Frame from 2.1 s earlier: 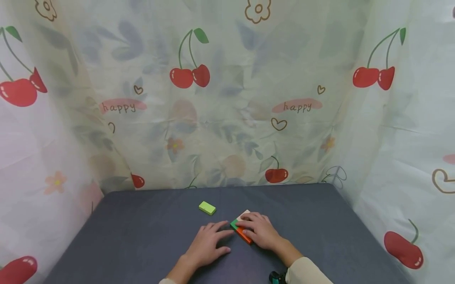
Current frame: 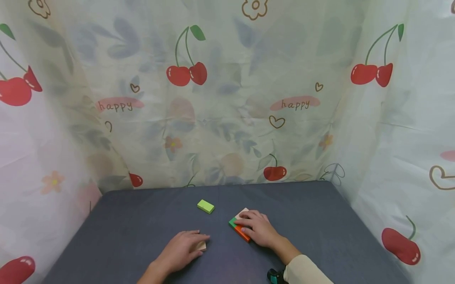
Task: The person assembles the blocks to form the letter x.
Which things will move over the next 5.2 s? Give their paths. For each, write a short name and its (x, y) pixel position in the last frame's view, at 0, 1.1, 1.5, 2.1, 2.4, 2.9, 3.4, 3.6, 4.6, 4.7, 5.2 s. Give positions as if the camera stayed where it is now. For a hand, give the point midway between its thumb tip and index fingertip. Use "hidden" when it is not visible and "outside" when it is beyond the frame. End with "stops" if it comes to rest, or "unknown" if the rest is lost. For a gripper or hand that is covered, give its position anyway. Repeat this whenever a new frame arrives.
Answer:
plain wooden block: (201, 246) (204, 240) (206, 237) (210, 233) (212, 230) (217, 228) (222, 229) (224, 230) (228, 228) stops
left hand: (208, 242) (208, 236) (210, 233) (213, 230) (215, 228) (220, 226) (224, 227) (226, 228) (230, 227) stops

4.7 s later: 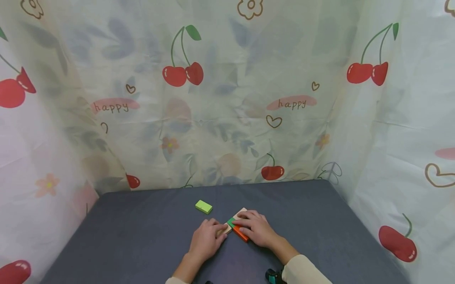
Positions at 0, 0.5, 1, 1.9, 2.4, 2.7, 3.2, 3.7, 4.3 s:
left hand: (228, 227) (228, 227) (228, 227) (228, 227) (228, 227) (228, 227) (227, 228) (220, 220) (207, 212)

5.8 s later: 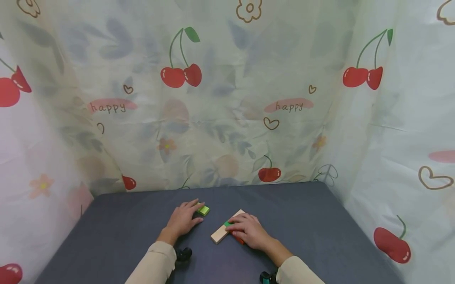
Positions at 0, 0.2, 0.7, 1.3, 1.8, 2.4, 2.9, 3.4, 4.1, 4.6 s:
lime green block: (202, 210) (202, 211) (202, 212) (202, 212) (202, 212) (205, 214) (207, 215) (211, 216) (215, 217) (218, 218)
left hand: (204, 208) (204, 209) (204, 209) (203, 210) (204, 210) (206, 210) (209, 212) (212, 213) (216, 214) (218, 216)

